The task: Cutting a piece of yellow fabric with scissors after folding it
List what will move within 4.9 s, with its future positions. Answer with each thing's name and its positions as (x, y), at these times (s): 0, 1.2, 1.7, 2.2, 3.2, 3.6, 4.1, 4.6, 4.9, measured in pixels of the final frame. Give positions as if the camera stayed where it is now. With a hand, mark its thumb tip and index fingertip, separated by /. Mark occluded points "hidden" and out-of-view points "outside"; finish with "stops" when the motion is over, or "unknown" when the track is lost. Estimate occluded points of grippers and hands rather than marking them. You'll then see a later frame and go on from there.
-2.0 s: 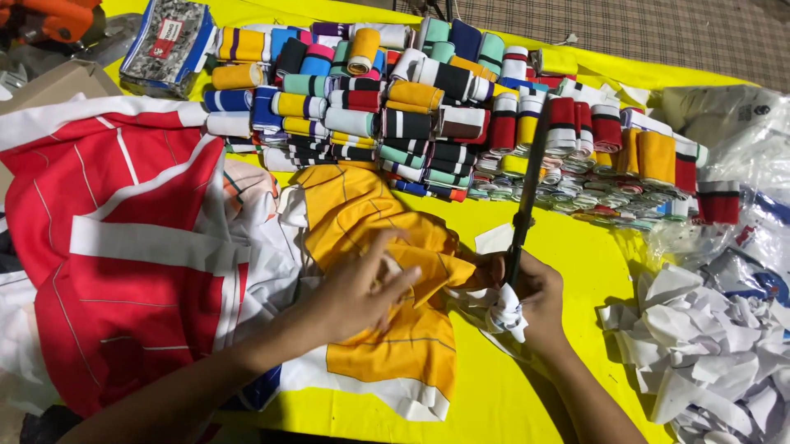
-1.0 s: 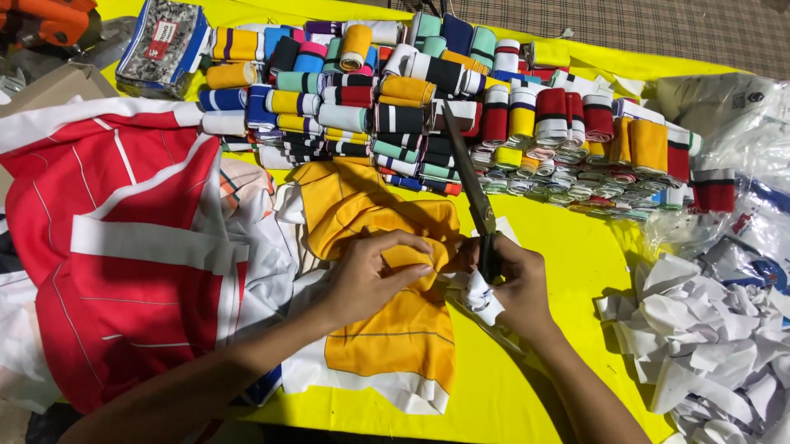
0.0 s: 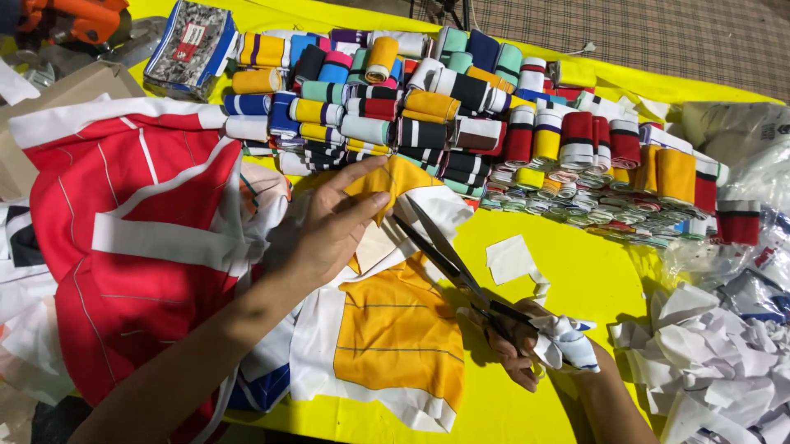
yellow fabric piece with white edge: (395, 197) (400, 214) (395, 216) stops
left hand: (384, 199)/(383, 160) (409, 244)/(402, 179) (410, 244)/(401, 180) (411, 247)/(401, 182) (415, 258)/(398, 180) (417, 260)/(394, 180) (417, 261)/(392, 181) stops
right hand: (520, 322)/(530, 344) (488, 353)/(505, 347) (487, 352)/(505, 346) (488, 353)/(506, 352) (492, 358)/(506, 353) (497, 363)/(504, 354) (488, 363)/(507, 353) stops

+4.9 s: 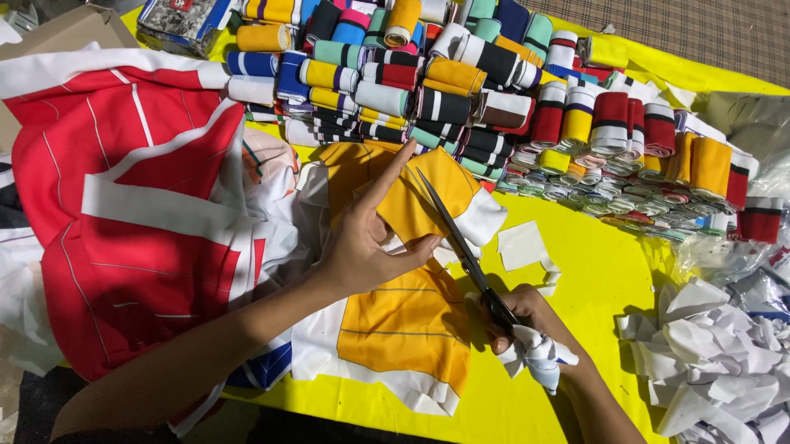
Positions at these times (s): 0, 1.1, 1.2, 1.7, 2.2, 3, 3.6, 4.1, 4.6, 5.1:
left hand: (438, 241)/(412, 146) (429, 217)/(414, 148) (432, 221)/(415, 147) (436, 227)/(418, 149) (437, 228)/(420, 147) (429, 220)/(417, 146) (437, 228)/(418, 144) (438, 233)/(413, 140) (441, 240)/(417, 141) (427, 210)/(400, 137)

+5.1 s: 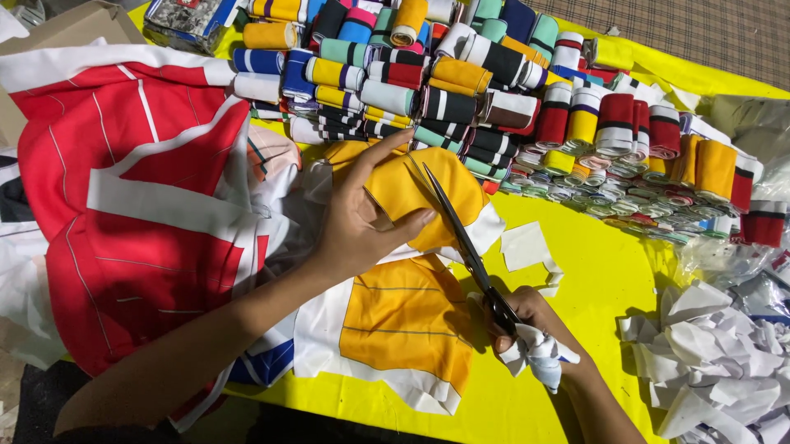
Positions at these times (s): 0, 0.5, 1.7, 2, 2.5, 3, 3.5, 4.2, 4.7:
large black scissors with cloth-wrapped handle: (475, 263) (481, 247) (480, 250) (481, 250) stops
yellow fabric piece with white edge: (417, 187) (432, 173) (433, 175) (433, 177) (435, 176) (433, 174) (434, 176) (435, 183) (436, 186)
left hand: (429, 209)/(404, 137) (448, 192)/(441, 116) (449, 203)/(443, 120) (452, 207)/(443, 118) (447, 189)/(439, 115) (444, 188)/(426, 114) (448, 196)/(432, 121) (455, 210)/(436, 124) (456, 217)/(434, 128)
right hand: (502, 345)/(512, 340) (493, 321)/(508, 323) (485, 320)/(498, 328) (496, 323)/(506, 326) (488, 320)/(504, 327) (504, 334)/(510, 330) stops

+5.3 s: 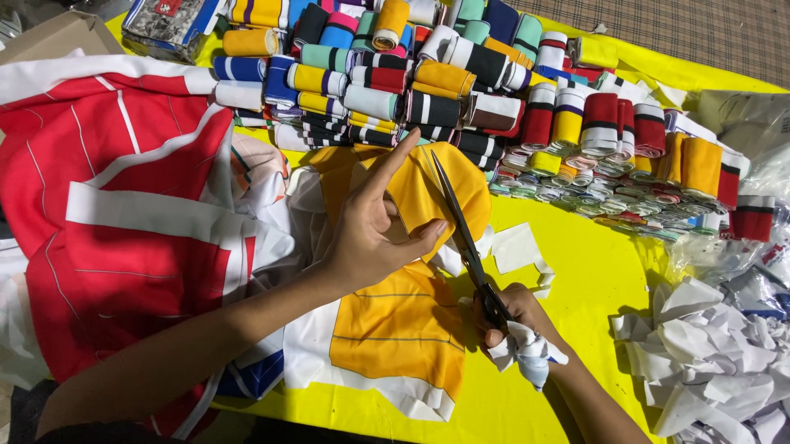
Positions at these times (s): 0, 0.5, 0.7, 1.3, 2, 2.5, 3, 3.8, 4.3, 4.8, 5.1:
left hand: (443, 224)/(413, 137) (446, 231)/(413, 140) (448, 230)/(412, 140) (447, 232)/(415, 139) (442, 212)/(413, 124) (447, 224)/(412, 136) (446, 227)/(413, 137) (447, 228)/(413, 135) (452, 239)/(415, 140) (452, 239)/(418, 140) (436, 203)/(421, 138)
right hand: (489, 337)/(498, 333) (490, 341)/(497, 332) (488, 338)/(500, 330) (473, 327)/(496, 327) (491, 343)/(505, 332) (494, 349)/(501, 335) (492, 345)/(496, 337) (483, 335)/(502, 331) (492, 343)/(496, 335) (481, 334)/(501, 332) (487, 334)/(501, 331)

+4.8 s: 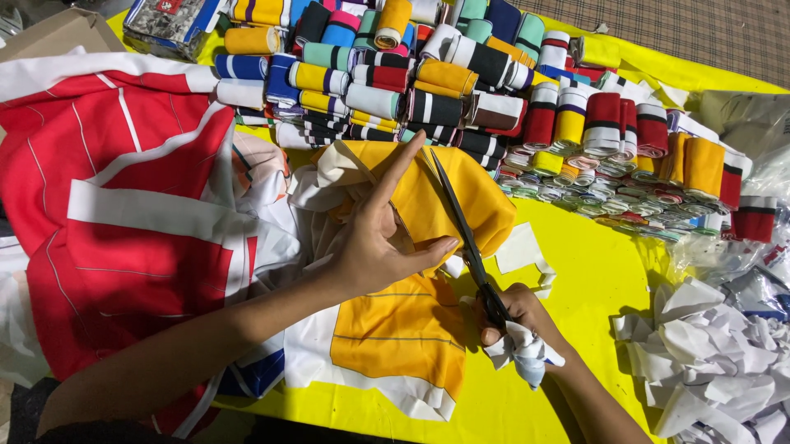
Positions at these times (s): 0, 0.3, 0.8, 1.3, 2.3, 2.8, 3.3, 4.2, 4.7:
left hand: (454, 239)/(421, 139) (438, 202)/(424, 137) (446, 226)/(423, 139) (449, 226)/(416, 136) (445, 225)/(406, 135) (448, 228)/(409, 134) (448, 230)/(410, 134) (454, 239)/(415, 138) (435, 197)/(398, 111)
right hand: (482, 333)/(503, 332) (488, 334)/(502, 331) (500, 350)/(504, 338) (490, 347)/(502, 336) (498, 343)/(498, 342) (495, 345)/(498, 340) (485, 334)/(503, 334) (480, 330)/(503, 335) (489, 337)/(502, 337)

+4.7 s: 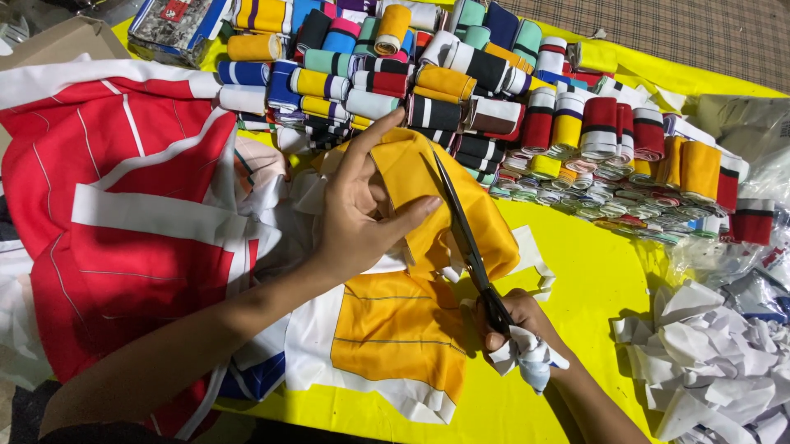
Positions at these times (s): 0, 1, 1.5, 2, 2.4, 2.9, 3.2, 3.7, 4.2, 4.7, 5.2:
left hand: (433, 201)/(397, 116) (425, 203)/(411, 142) (433, 215)/(410, 148) (436, 218)/(410, 152) (436, 220)/(410, 152) (435, 222)/(411, 156) (440, 229)/(411, 157) (441, 230)/(412, 158) (445, 240)/(415, 164) (446, 239)/(416, 162) (433, 207)/(379, 111)
right hand: (488, 339)/(501, 340) (500, 340)/(498, 344) (495, 345)/(494, 346) (490, 346)/(489, 346) (485, 342)/(487, 345) (483, 341)/(487, 347) (480, 338)/(485, 345) (477, 333)/(486, 344) (485, 338)/(492, 340) stops

